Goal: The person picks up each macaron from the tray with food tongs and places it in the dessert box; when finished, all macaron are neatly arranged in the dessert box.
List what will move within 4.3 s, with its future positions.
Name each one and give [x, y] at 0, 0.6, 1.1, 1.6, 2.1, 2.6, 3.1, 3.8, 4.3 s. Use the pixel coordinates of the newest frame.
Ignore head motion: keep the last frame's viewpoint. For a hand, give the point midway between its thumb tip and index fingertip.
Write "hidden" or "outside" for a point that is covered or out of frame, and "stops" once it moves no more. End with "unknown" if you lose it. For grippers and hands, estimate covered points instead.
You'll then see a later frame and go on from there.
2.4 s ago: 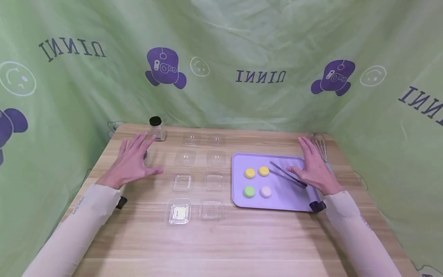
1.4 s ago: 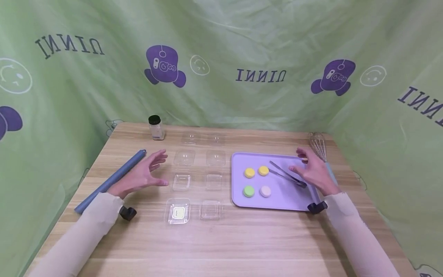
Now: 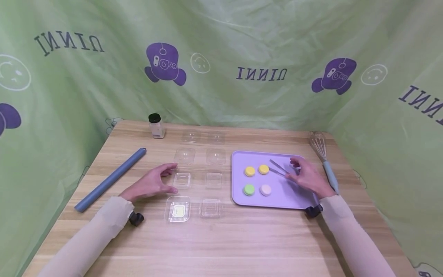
metal food tongs: [287, 173] [287, 173] [287, 172] [287, 165] [287, 166] [286, 168] [287, 165] [286, 160] [273, 169]
right hand: [290, 168] [289, 175] [292, 177] [294, 168] [292, 170] [289, 169] [290, 169] [290, 164] [279, 171]

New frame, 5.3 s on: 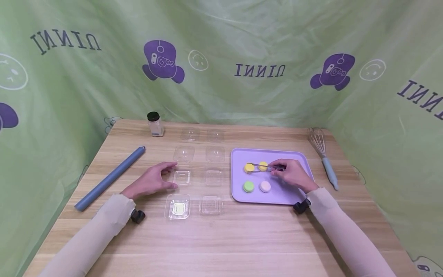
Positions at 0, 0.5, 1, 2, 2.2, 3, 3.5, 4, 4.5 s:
metal food tongs: [267, 167] [267, 166] [266, 155] [221, 155] [211, 160] [198, 172] [195, 174] stops
yellow macaron: [249, 168] [249, 167] [245, 152] [200, 155] [191, 162] [181, 175] stops
right hand: [271, 171] [271, 168] [268, 158] [223, 157] [214, 162] [200, 173] stops

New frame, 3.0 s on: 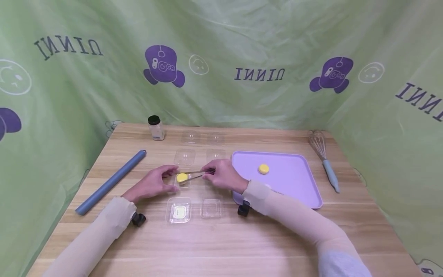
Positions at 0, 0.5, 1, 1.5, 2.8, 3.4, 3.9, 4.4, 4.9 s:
metal food tongs: [199, 175] [196, 177] [196, 177] [196, 178] [199, 171] [233, 153] [260, 148] [280, 153] [285, 155]
left hand: [177, 179] [177, 179] [177, 179] [177, 179] [177, 178] [177, 178] [177, 178] [177, 178] [180, 166]
right hand: [201, 176] [200, 178] [200, 178] [200, 178] [206, 173] [238, 155] [264, 150] [284, 156] [289, 158]

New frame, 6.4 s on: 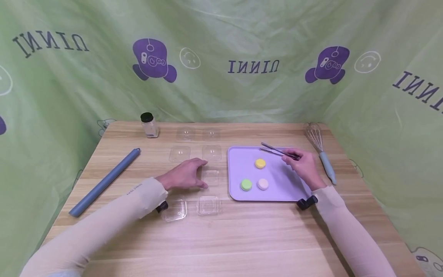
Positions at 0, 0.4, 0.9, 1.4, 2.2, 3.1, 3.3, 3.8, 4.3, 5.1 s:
metal food tongs: [280, 152] [279, 159] [278, 163] [278, 164] [278, 165] [280, 157] [275, 154] [248, 157] [230, 168] [227, 172]
yellow macaron: [260, 163] [260, 163] [260, 163] [260, 163] [261, 163] [261, 152] [257, 149] [228, 156] [212, 171] [209, 175]
right hand: [283, 155] [285, 161] [283, 166] [283, 167] [282, 168] [283, 159] [278, 156] [251, 160] [233, 170] [229, 174]

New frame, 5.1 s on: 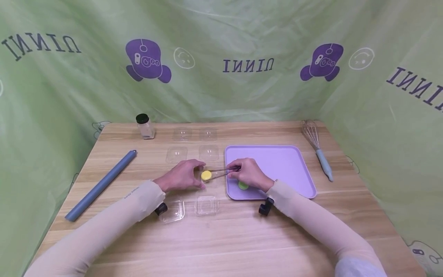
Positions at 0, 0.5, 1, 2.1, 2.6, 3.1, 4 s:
metal food tongs: [224, 172] [223, 171] [225, 171] [236, 163] [259, 163] [268, 174] [265, 179]
right hand: [227, 174] [227, 174] [228, 173] [242, 165] [265, 165] [273, 175] [269, 181]

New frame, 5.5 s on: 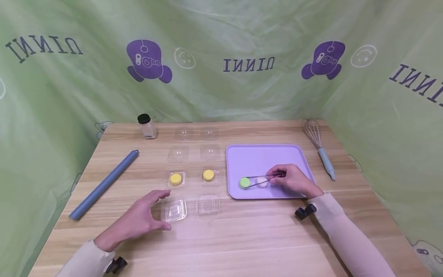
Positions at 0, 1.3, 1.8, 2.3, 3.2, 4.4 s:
metal food tongs: [266, 178] [264, 179] [265, 178] [266, 160] [209, 180] [192, 199]
green macaron: [244, 182] [243, 182] [244, 180] [243, 158] [184, 186] [173, 208]
right hand: [270, 180] [268, 181] [269, 179] [268, 162] [214, 181] [196, 200]

